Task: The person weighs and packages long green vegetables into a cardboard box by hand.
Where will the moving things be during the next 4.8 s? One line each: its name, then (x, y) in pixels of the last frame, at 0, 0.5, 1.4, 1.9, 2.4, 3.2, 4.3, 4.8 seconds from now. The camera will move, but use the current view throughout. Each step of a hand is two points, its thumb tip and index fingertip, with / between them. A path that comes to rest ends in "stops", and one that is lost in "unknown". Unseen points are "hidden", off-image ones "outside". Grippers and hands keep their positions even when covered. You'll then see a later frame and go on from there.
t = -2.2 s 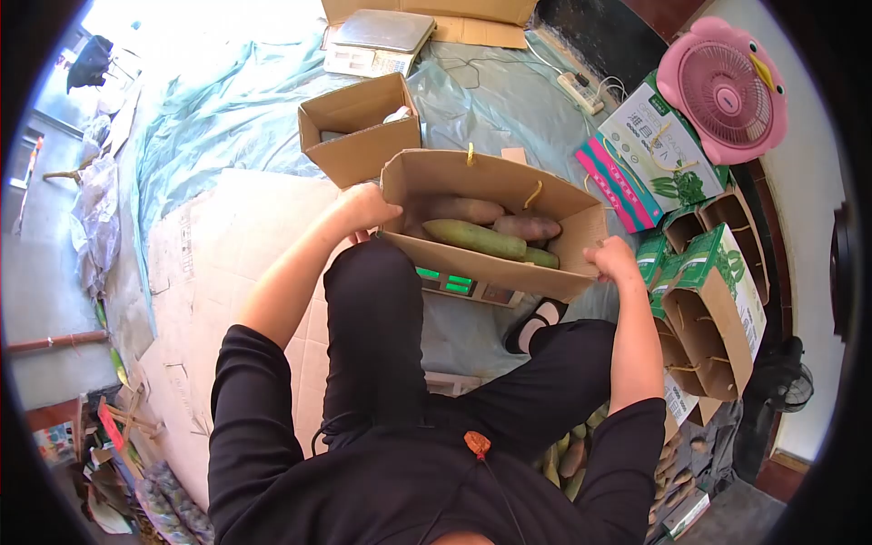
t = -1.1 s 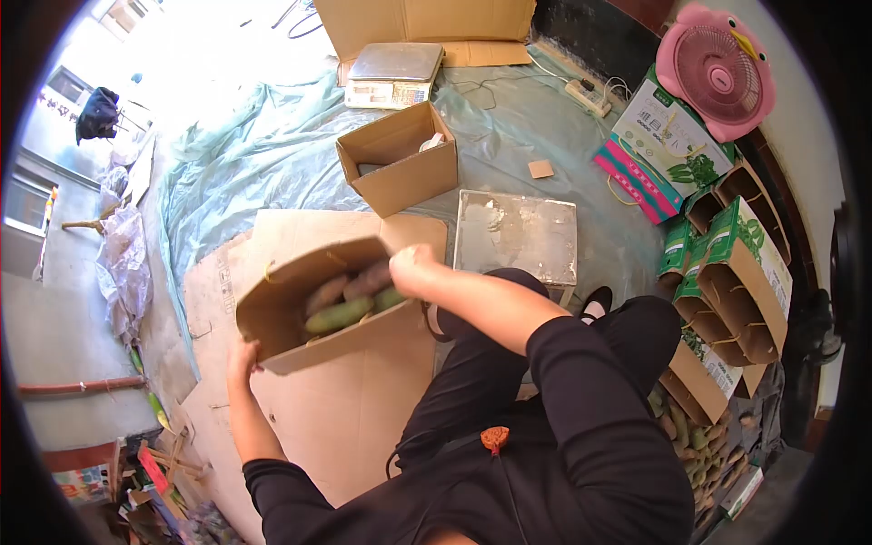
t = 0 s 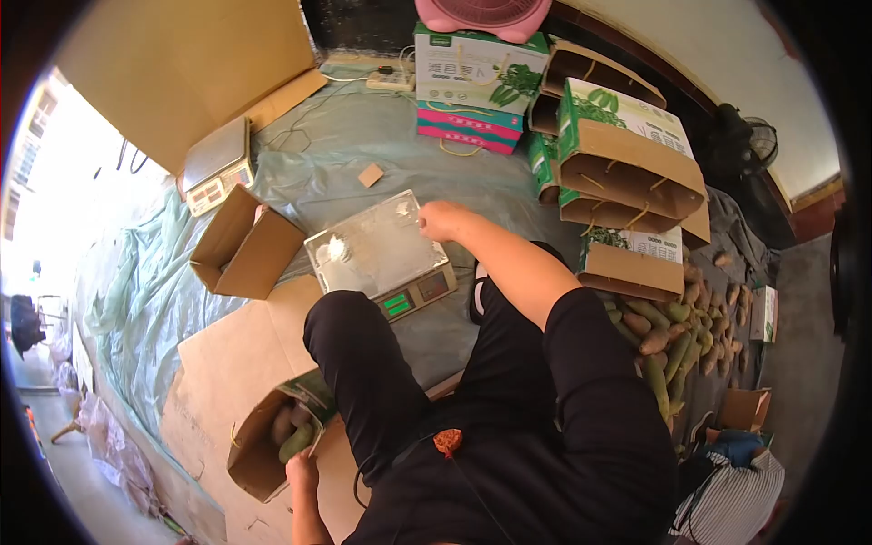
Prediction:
cardboard gift box with yellow handles: (627, 157) (627, 157) (627, 152) (590, 103) (373, 169) (362, 239) (378, 242) (374, 238)
left hand: (315, 457)/(311, 453) (324, 492)/(322, 478) (407, 257)/(410, 238) (375, 250)/(374, 234) (373, 254)/(373, 238) (361, 288)/(361, 259) (365, 282)/(367, 269) (361, 287)/(365, 282)
right hand: (429, 234)/(430, 228) (515, 124)/(511, 126) (635, 147)/(629, 149) (601, 128)/(602, 119) (401, 210)/(398, 199) (455, 203)/(446, 186) (548, 394)/(552, 378) (546, 386)/(551, 377)

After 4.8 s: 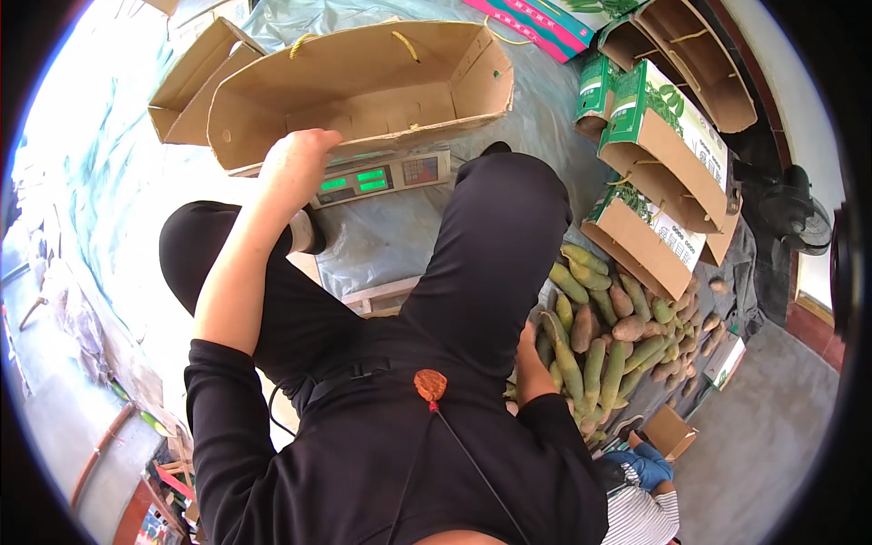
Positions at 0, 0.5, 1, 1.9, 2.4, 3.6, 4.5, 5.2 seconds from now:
cardboard gift box with yellow handles: (361, 95) (347, 94) (348, 97) (375, 107) (375, 109) (355, 95) (349, 114) (364, 113)
long green radish: hidden (596, 181) (447, 64) hidden hidden (419, 112) stops
long green radish: (565, 361) (565, 361) (565, 361) (565, 361) (577, 371) (617, 151) (345, 106) (345, 106)
left hand: (320, 156)/(329, 150) (315, 157)/(328, 145) (317, 154)/(325, 145) (334, 150)/(344, 133) (328, 150)/(337, 135) (316, 159)/(331, 148) (324, 151)/(339, 135) (345, 151)/(353, 126)
right hand: (507, 323)/(516, 315) (623, 202)/(650, 184) (481, 58)/(510, 27) (505, 267)/(506, 262) (543, 317)/(556, 306) (715, 166)/(695, 153) (465, 63)/(458, 51) (510, 313)/(514, 305)

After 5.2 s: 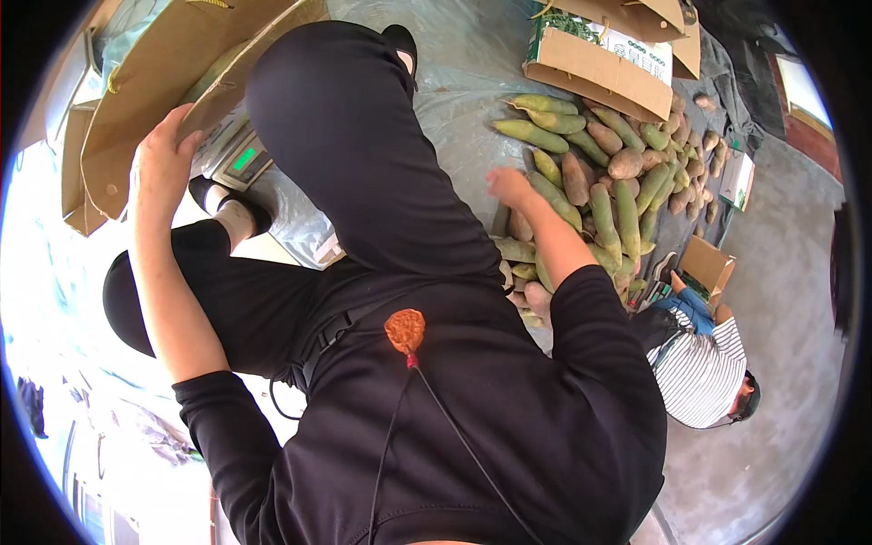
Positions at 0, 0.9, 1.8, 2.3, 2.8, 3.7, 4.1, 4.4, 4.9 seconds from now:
cardboard gift box with yellow handles: (191, 89) (183, 70) (162, 84) (160, 86) (169, 95) (197, 83) (193, 72) (182, 70) (171, 82)
long green radish: (515, 249) hidden (504, 69) hidden hidden hidden hidden hidden hidden
reddish-brown sweet potato: (520, 225) (520, 225) (520, 225) hidden hidden (481, 194) (482, 186) (477, 169) (464, 39)
left hand: (193, 133)/(190, 106) (182, 147)/(175, 120) (176, 169)/(167, 140) (165, 160)/(170, 134) (169, 162)/(179, 137) (192, 143)/(187, 112) (190, 149)/(184, 117) (189, 151)/(182, 122) (181, 161)/(175, 139)
right hand: (485, 191)/(487, 181) (480, 246)/(483, 237) (541, 90)/(551, 47) unknown

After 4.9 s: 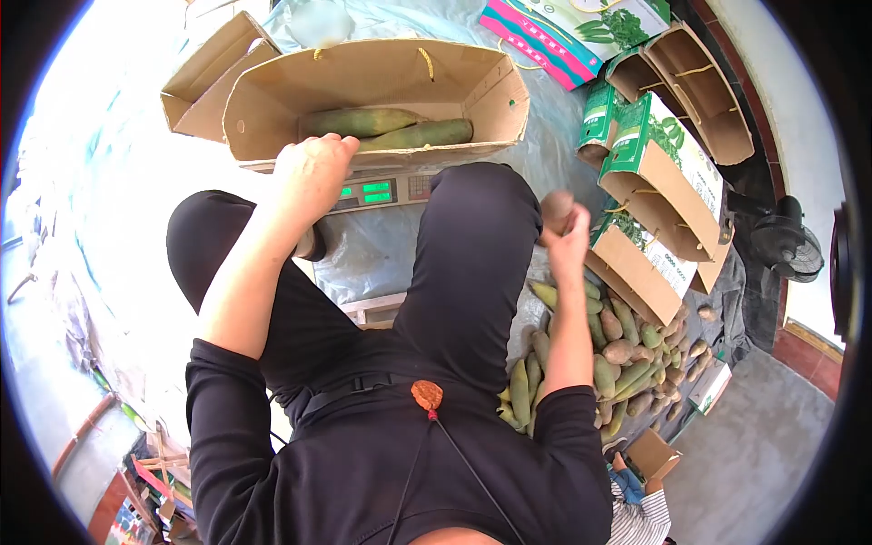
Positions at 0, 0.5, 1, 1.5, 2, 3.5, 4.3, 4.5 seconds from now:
cardboard gift box with yellow handles: (375, 105) (365, 107) (378, 109) (390, 118) (392, 120) (372, 110) (366, 111) (379, 115)
reddish-brown sweet potato: (556, 211) (465, 78) (431, 108) stops
long green radish: hidden hidden hidden hidden hidden (589, 255) (381, 119) (381, 119)
right hand: (537, 226)/(567, 205) (475, 110)/(471, 54) (541, 133)/(546, 113) (479, 302)/(481, 295) (511, 315)/(515, 308) (628, 283)/(630, 270) (521, 80)/(517, 59) (579, 162)/(576, 148)

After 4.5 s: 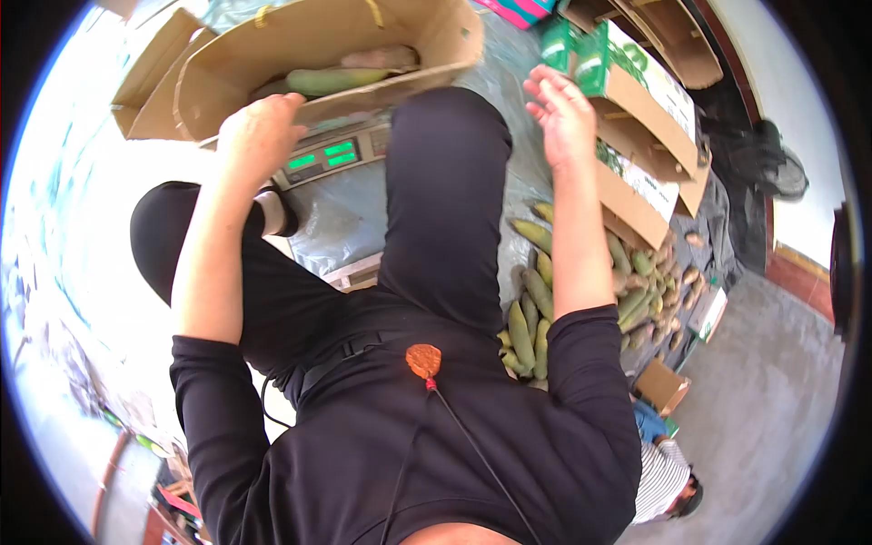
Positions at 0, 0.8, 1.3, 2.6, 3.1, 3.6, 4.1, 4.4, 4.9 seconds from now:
cardboard gift box with yellow handles: (327, 65) (342, 66) (344, 64) (316, 60) (307, 69) (315, 72) (336, 73) (345, 71) (348, 67)
long green radish: (533, 234) (533, 234) (548, 241) (581, 131) (373, 28) (294, 93) stops
left hand: (297, 132)/(296, 103) (305, 123)/(308, 98) (305, 120)/(307, 96) (297, 133)/(295, 104) (302, 137)/(298, 108) (300, 135)/(298, 107) (302, 124)/(303, 97) (310, 123)/(310, 96) (318, 124)/(311, 94)
right hand: (541, 81)/(536, 69) (465, 241)/(464, 238) (520, 229)/(519, 216) (614, 149)/(631, 143) (444, 7)/outside (502, 162)/(501, 156) (462, 262)/(462, 261) (471, 253)/(473, 251) (546, 219)/(547, 201)

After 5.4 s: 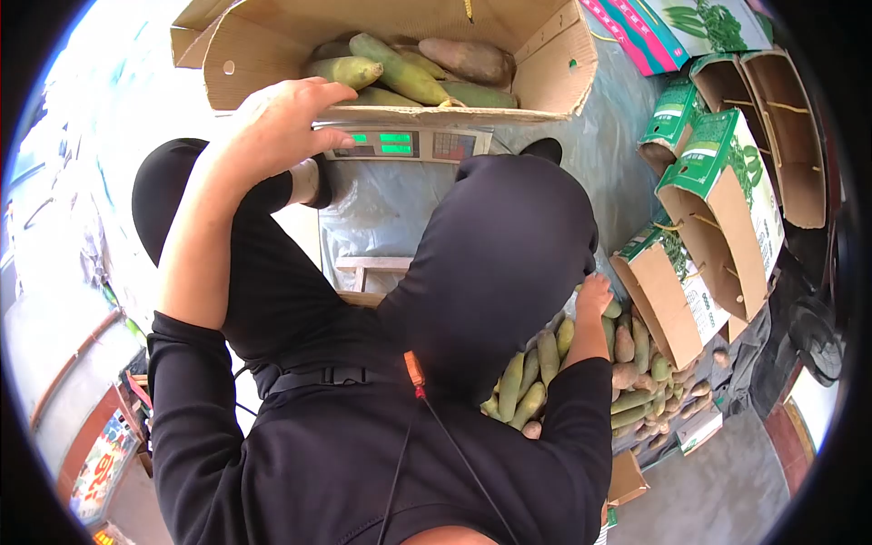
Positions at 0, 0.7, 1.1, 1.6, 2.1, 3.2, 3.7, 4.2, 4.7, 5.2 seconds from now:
cardboard gift box with yellow handles: (398, 61) (377, 59) (360, 54) (345, 57) (349, 66) (384, 78) (378, 78) (386, 81) (391, 64) (376, 46)
long green radish: (608, 302) (626, 258) (639, 218) (641, 24) (443, 55) stops
reddish-brown sweet potato: hidden hidden hidden hidden hidden (523, 331) (524, 326) (526, 320) (524, 316) (682, 222)
left hand: (336, 134)/(344, 94) (327, 139)/(334, 97) (334, 139)/(325, 107) (322, 142)/(325, 101) (321, 133)/(317, 97) (321, 131)/(333, 92) (327, 132)/(332, 92) (318, 138)/(332, 95) (324, 137)/(335, 95) (314, 140)/(324, 102)
right hand: (589, 285)/(589, 280) (572, 267)/(582, 260) (644, 235)/(658, 229) unknown

